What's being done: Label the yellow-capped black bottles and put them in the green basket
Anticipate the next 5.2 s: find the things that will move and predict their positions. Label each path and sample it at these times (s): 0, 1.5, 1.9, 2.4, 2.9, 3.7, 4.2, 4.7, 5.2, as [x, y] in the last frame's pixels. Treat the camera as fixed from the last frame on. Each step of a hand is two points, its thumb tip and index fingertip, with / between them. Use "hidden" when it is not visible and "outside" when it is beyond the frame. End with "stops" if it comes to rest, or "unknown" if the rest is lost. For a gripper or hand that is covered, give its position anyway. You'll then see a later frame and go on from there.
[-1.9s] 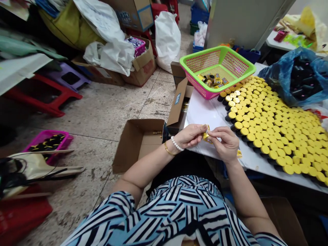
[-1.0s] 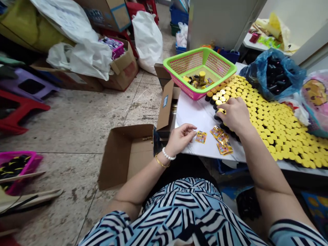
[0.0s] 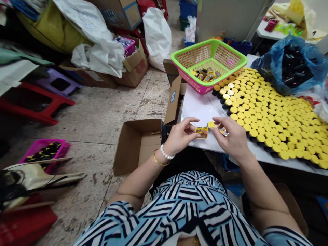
yellow-capped black bottle: [211, 127] [211, 127] [209, 117] [205, 120] [202, 129] [202, 129] [202, 132] [202, 134] [206, 134]
yellow printed label sleeve: [201, 132] [190, 138] [187, 130] [188, 127] [192, 129] [192, 130] [193, 129] [195, 132] [200, 132]
left hand: [200, 135]/[199, 122] [190, 136]/[188, 137] [188, 129]/[187, 131] [188, 127]/[188, 128] [193, 127]/[194, 130] [191, 126]/[190, 131] [190, 127]/[191, 130] [193, 129]/[195, 134] [198, 133]/[199, 124]
right hand: [213, 128]/[211, 119] [199, 134]/[198, 131] [214, 123]/[212, 119] [203, 119]/[204, 113] [201, 129]/[205, 123] [203, 129]/[207, 126] [198, 135]/[207, 129] [201, 140]/[207, 130] [204, 140]/[211, 130]

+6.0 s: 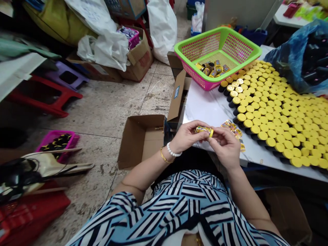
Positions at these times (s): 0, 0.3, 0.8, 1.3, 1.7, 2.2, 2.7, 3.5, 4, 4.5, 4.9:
yellow-capped black bottle: [206, 132] [209, 129] [207, 131] [207, 134] [206, 137] [205, 135] [205, 131] [205, 130] [205, 135] [219, 58] hidden
yellow printed label sleeve: [203, 131] [206, 127] [205, 129] [204, 132] [203, 135] [202, 134] [204, 131] [203, 129] [205, 134] [219, 58] hidden
left hand: [211, 134]/[211, 129] [207, 131]/[209, 122] [207, 133]/[207, 125] [209, 132]/[206, 130] [208, 139]/[211, 133] [206, 139]/[207, 131] [205, 134]/[208, 125] [205, 129]/[205, 129] [206, 127]/[204, 133] [208, 130]/[205, 119] [203, 118]/[201, 112]
right hand: [209, 138]/[211, 129] [211, 136]/[215, 127] [208, 140]/[212, 131] [210, 141]/[214, 130] [209, 142]/[212, 132] [208, 144]/[211, 134] [211, 132]/[209, 129] [210, 135]/[209, 129] [205, 140]/[207, 130] [220, 63]/[225, 58] [241, 134]/[240, 133]

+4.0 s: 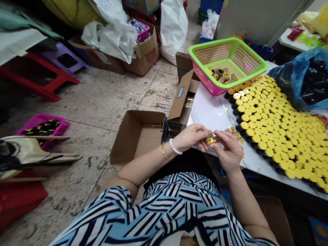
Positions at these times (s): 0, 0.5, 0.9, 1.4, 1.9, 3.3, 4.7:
yellow-capped black bottle: [211, 139] [234, 70] hidden hidden hidden hidden hidden
yellow printed label sleeve: [211, 139] [234, 70] hidden hidden hidden hidden hidden
green basket nested in pink basket: [228, 65] [228, 65] [228, 65] [232, 57] hidden [228, 67] [228, 67]
yellow printed label sleeve: hidden [236, 152] [236, 152] [236, 152] [236, 152] [231, 154] [213, 142]
left hand: [214, 132]/[209, 137] [214, 135]/[210, 124] [210, 123]/[208, 117] [228, 79]/[218, 77] unknown
right hand: [210, 144]/[213, 135] [235, 74]/[238, 71] [245, 143]/[243, 141] [253, 160]/[251, 156] [249, 155]/[249, 150] [236, 150]/[228, 155] [220, 143]/[217, 142]

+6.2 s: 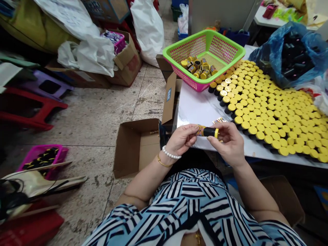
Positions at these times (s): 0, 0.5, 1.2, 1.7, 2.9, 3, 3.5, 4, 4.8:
yellow-capped black bottle: [211, 133] [211, 138] [207, 139] [206, 138] [205, 134] [204, 134] [203, 135] [204, 136] [206, 133]
yellow printed label sleeve: [201, 131] [201, 133] [204, 138] [203, 136] [204, 131] [204, 132] [203, 134] [204, 133] [205, 131]
left hand: [201, 127]/[202, 130] [206, 140]/[205, 132] [208, 140]/[210, 133] [208, 137]/[207, 131] [204, 128]/[205, 132] [204, 128]/[204, 133] [207, 129]/[205, 133] [209, 130]/[205, 137] [210, 128]/[206, 136]
right hand: [209, 137]/[215, 128] [211, 144]/[216, 134] [213, 146]/[213, 138] [209, 145]/[212, 137] [208, 139]/[209, 132] [207, 141]/[207, 132] [207, 142]/[205, 142] [208, 140]/[208, 136] [210, 139]/[210, 136]

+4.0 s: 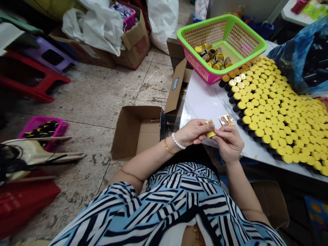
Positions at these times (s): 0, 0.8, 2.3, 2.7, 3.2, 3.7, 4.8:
yellow-capped black bottle: [211, 131] [212, 128] [218, 127] [216, 127] [215, 126] stops
yellow printed label sleeve: [210, 128] [212, 126] [216, 125] [214, 125] stops
left hand: [218, 124]/[211, 132] [219, 123]/[211, 131] [218, 121]/[214, 124] [218, 122]/[213, 125] [215, 132]/[217, 123] [216, 124]/[213, 123] [219, 114]/[213, 123]
right hand: [213, 136]/[214, 131] [215, 135]/[217, 132] [216, 132]/[223, 123] [216, 133]/[221, 125] [217, 130]/[218, 124] [214, 132]/[218, 124] [213, 130]/[216, 123]

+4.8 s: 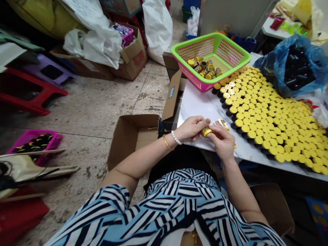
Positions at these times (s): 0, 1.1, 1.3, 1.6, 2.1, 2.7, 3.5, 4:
left hand: [211, 119]/[207, 127] [209, 120]/[205, 130] [210, 121]/[204, 130] [210, 122]/[202, 132] [208, 118]/[199, 131] [208, 116]/[198, 133] [208, 120]/[206, 123] [222, 122]/[221, 122]
right hand: [207, 134]/[210, 127] [206, 133]/[209, 131] [207, 132]/[209, 131] [207, 132]/[207, 131] [206, 132]/[207, 129] [204, 133]/[203, 129] [227, 70]/[230, 67] [232, 138]/[230, 135]

